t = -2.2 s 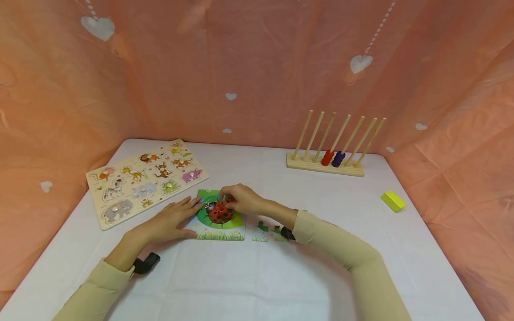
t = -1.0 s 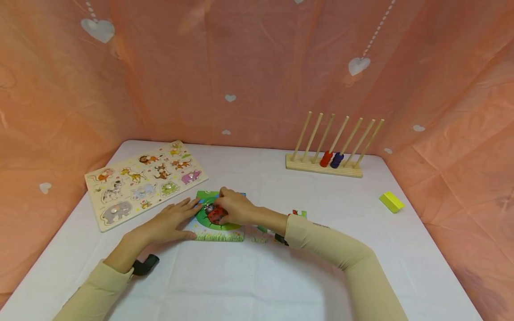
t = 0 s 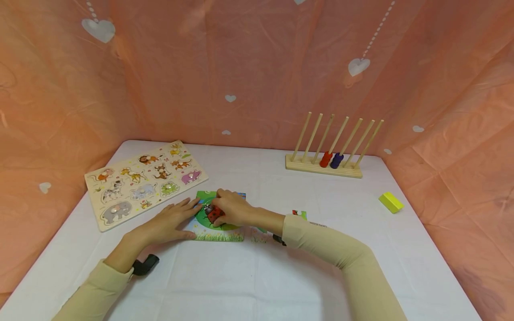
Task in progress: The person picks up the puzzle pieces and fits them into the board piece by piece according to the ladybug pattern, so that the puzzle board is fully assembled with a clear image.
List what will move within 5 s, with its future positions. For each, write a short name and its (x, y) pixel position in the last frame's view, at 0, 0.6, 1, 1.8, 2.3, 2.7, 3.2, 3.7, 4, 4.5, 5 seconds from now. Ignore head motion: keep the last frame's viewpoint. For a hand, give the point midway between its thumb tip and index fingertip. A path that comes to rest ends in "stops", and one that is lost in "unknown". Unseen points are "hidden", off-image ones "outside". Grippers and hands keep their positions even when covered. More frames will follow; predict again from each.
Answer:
red and green puzzle piece: (299, 214) (299, 214) (299, 214) (299, 214) (299, 214) (298, 215) (298, 216) (298, 216) (298, 215) (296, 213) (266, 209)
right hand: (208, 217) (211, 233) unknown

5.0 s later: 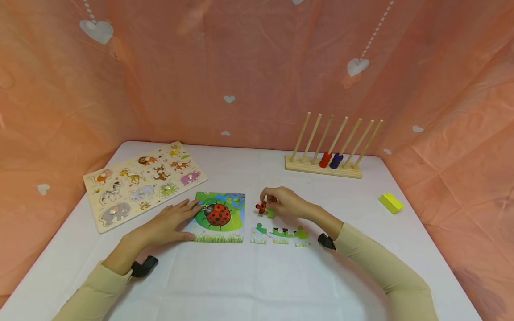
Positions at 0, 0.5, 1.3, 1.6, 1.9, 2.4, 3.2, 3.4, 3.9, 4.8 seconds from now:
red and green puzzle piece: (265, 210) (236, 212) (234, 215) (233, 215) (233, 214) (233, 215) (234, 214) (234, 213) hidden hidden
right hand: (261, 205) (232, 209) (224, 216) (224, 215) (223, 216) (224, 216) (227, 233) (226, 233) unknown

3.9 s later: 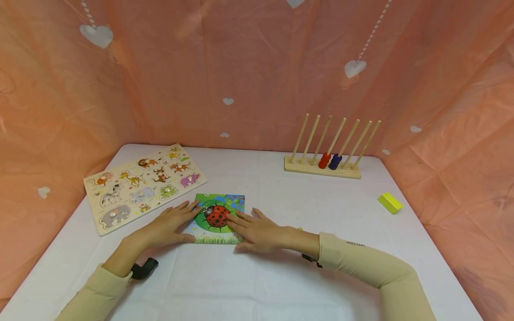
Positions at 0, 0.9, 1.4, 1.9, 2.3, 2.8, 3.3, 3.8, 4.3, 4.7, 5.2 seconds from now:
pale blue and dark green corner puzzle piece: (258, 236) (258, 236) (258, 236) (258, 235) (258, 235) (258, 235) (259, 234) (228, 221) (199, 222) (196, 226) (193, 228)

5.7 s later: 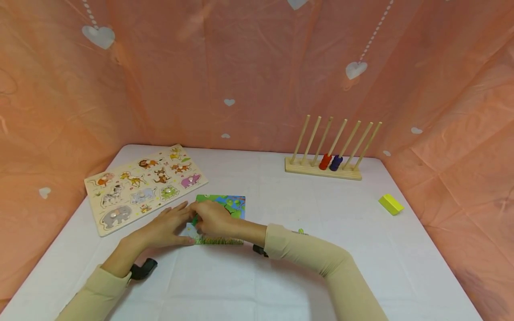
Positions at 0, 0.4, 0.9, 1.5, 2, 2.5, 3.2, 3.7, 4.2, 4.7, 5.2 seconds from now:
pale blue and dark green corner puzzle piece: (194, 229) (194, 229) (197, 231) (200, 234) stops
right hand: (191, 223) (191, 225) (193, 230) (193, 245) (193, 249) (195, 250) (197, 250) unknown

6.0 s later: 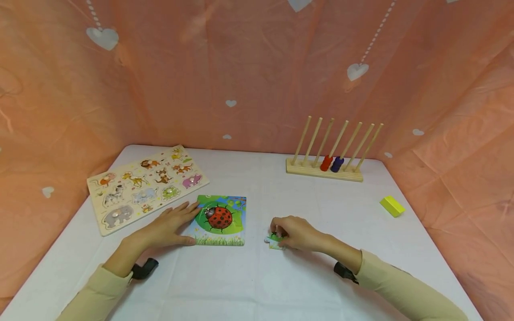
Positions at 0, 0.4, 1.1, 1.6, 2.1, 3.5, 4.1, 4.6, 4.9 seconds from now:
puzzle piece with ladybug legs and grass: (275, 240) (242, 231) (216, 232) (215, 233) (216, 234) (218, 236) stops
right hand: (271, 240) (239, 228) (212, 228) (209, 229) (211, 231) (207, 250) (205, 264) unknown

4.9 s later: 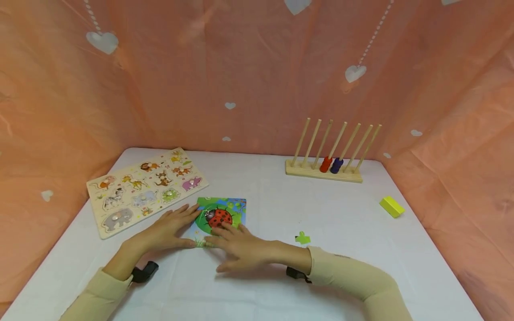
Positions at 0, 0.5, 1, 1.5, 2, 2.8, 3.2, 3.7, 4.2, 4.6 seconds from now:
lime green and white corner puzzle piece: (303, 240) (303, 240) (303, 240) (303, 242) (304, 242) (300, 238) (257, 229) (235, 228) (233, 232) (232, 234)
right hand: (209, 253) (279, 238) (297, 241) (296, 243) (298, 246) (291, 237) (253, 226) (231, 224) (228, 231) (227, 233)

